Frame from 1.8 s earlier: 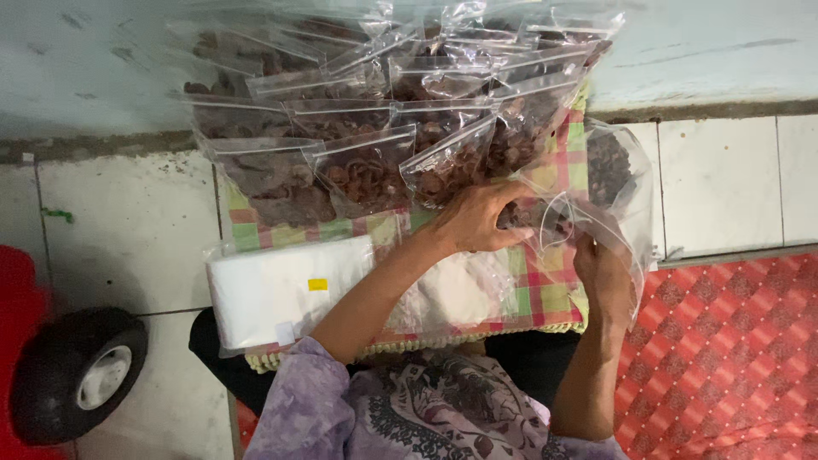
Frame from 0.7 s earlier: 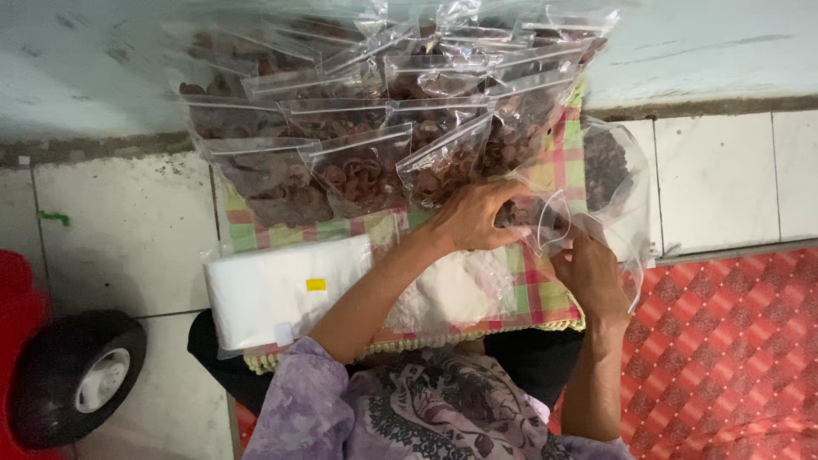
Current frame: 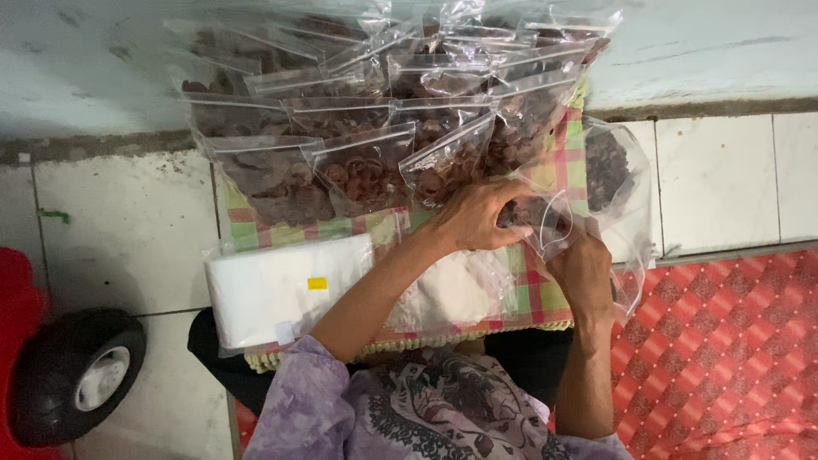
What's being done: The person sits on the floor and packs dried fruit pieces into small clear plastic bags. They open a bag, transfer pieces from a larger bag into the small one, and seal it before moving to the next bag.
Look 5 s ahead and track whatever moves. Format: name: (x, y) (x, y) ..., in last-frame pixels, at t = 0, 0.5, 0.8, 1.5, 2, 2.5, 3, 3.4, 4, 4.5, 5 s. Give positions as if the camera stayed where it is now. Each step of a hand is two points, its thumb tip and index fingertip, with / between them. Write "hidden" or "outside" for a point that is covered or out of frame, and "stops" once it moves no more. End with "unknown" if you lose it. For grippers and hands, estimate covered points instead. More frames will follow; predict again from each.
pinch of dried fruit pieces: hidden (575, 263) (586, 238) (570, 228) (552, 219) hidden hidden hidden hidden hidden hidden
pinch of dried fruit pieces: hidden hidden hidden hidden hidden hidden hidden hidden hidden (570, 253) (574, 232)
left hand: (532, 232)/(537, 192) (526, 237)/(531, 200) (523, 237)/(523, 205) (525, 234)/(534, 188) (527, 231)/(533, 195) (520, 236)/(533, 194) (525, 231)/(536, 194) (527, 226)/(539, 183) (529, 229)/(535, 190) (531, 232)/(535, 193) (522, 240)/(531, 199)
right hand: (548, 232)/(555, 218) (557, 274)/(576, 242) (575, 253)/(589, 218) (566, 242)/(567, 205) (570, 220)/(572, 193) (601, 228)/(581, 210) (600, 267)/(577, 250) (542, 207)/(550, 193) (555, 249)/(548, 220) (560, 251)/(561, 244) (573, 241)/(576, 224)

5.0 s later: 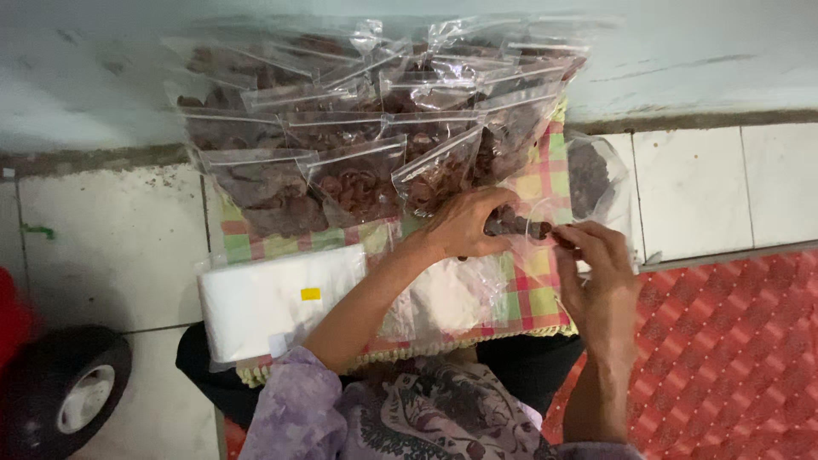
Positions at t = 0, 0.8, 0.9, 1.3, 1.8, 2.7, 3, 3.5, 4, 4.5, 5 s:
small clear zip bag of dried fruit: (514, 226) (511, 228) (512, 230) (519, 237) (535, 240) (516, 238) (523, 233) (522, 235) (518, 232) (523, 232) (529, 234)
left hand: (511, 247)/(518, 207) (523, 251)/(526, 195) (518, 241)/(526, 200) (510, 251)/(523, 219) (512, 228)/(529, 193) (513, 214)/(515, 197) (511, 232)/(519, 205) (513, 225)/(517, 208) (509, 223)/(513, 213) (512, 203)/(514, 211) (517, 230)/(519, 168)
right hand: (559, 246)/(561, 230) (548, 243)/(555, 241) (557, 244)/(564, 240) (572, 241)/(580, 242) (599, 249)/(604, 248) (545, 269)/(544, 252) (548, 272)/(561, 243) (547, 265)/(550, 251) (541, 268)/(542, 254) (545, 272)/(552, 248) (568, 276)/(570, 255)

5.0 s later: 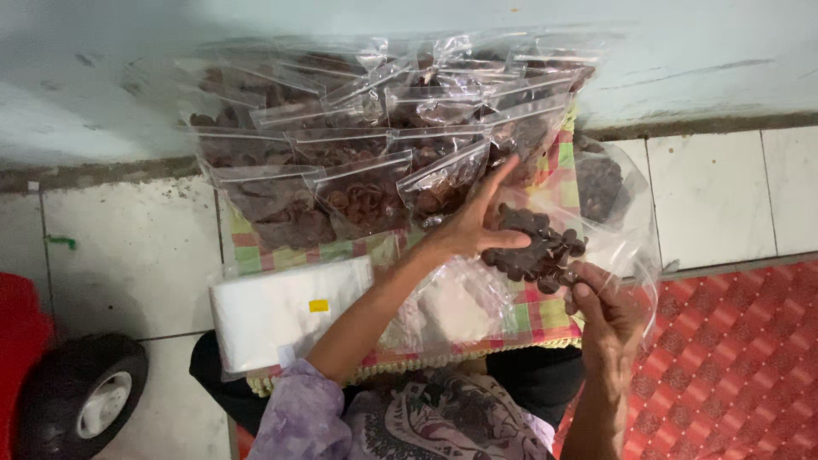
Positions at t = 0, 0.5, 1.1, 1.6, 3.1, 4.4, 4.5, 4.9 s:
left hand: (526, 243)/(528, 180) (549, 296)/(568, 233) (528, 273)/(559, 216) (533, 270)/(555, 209) (535, 266)/(548, 204) (534, 266)/(547, 207) (529, 268)/(545, 207) (527, 270)/(546, 205)
right hand: (580, 289)/(582, 268) (550, 272)/(555, 247) (590, 282)/(572, 280) (602, 210)/(599, 210) (589, 231)/(599, 230) (590, 249)/(587, 235) (595, 246)/(597, 230) (588, 247)/(578, 227)

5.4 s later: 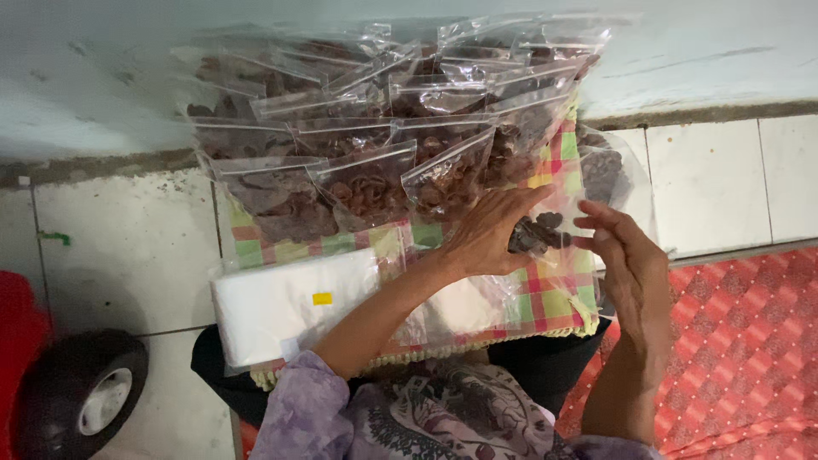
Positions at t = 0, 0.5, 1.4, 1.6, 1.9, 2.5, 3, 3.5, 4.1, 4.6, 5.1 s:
small clear zip bag of dried fruit: (537, 234) (532, 231) (535, 240) (538, 229) (540, 223) (536, 221) (530, 219) (525, 223) (521, 234) (516, 239) (515, 241)
left hand: (537, 257)/(550, 190) (540, 263)/(549, 180) (531, 257)/(542, 229) (532, 249)/(539, 215) (523, 254)/(535, 205) (528, 246)/(533, 211) (531, 233)/(532, 199) (517, 238)/(520, 220) (527, 231)/(525, 223) (530, 234)/(537, 213) (525, 213)/(535, 204)
right hand: (602, 233)/(585, 208) (578, 245)/(597, 180) (602, 258)/(655, 220) (528, 265)/(597, 222) (537, 254)/(588, 213) (534, 250)/(559, 219) (527, 240)/(531, 226) (535, 243)/(533, 230) (536, 254)/(544, 242) (583, 248)/(584, 227) (552, 253)/(573, 230)

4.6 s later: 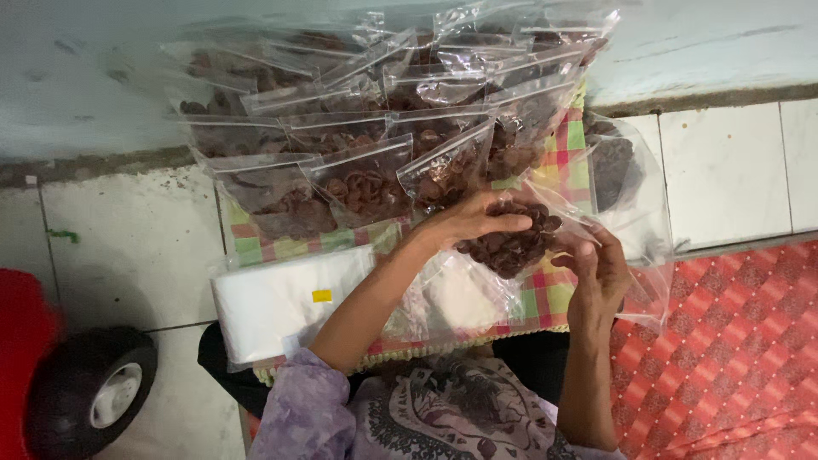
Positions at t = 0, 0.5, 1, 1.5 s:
left hand: (533, 230)/(541, 208) (528, 209)/(539, 198) (526, 233)/(536, 217) (529, 214)/(534, 198)
right hand: (588, 244)/(589, 222) (556, 249)/(578, 225) (566, 235)/(562, 217) (550, 227)/(555, 212)

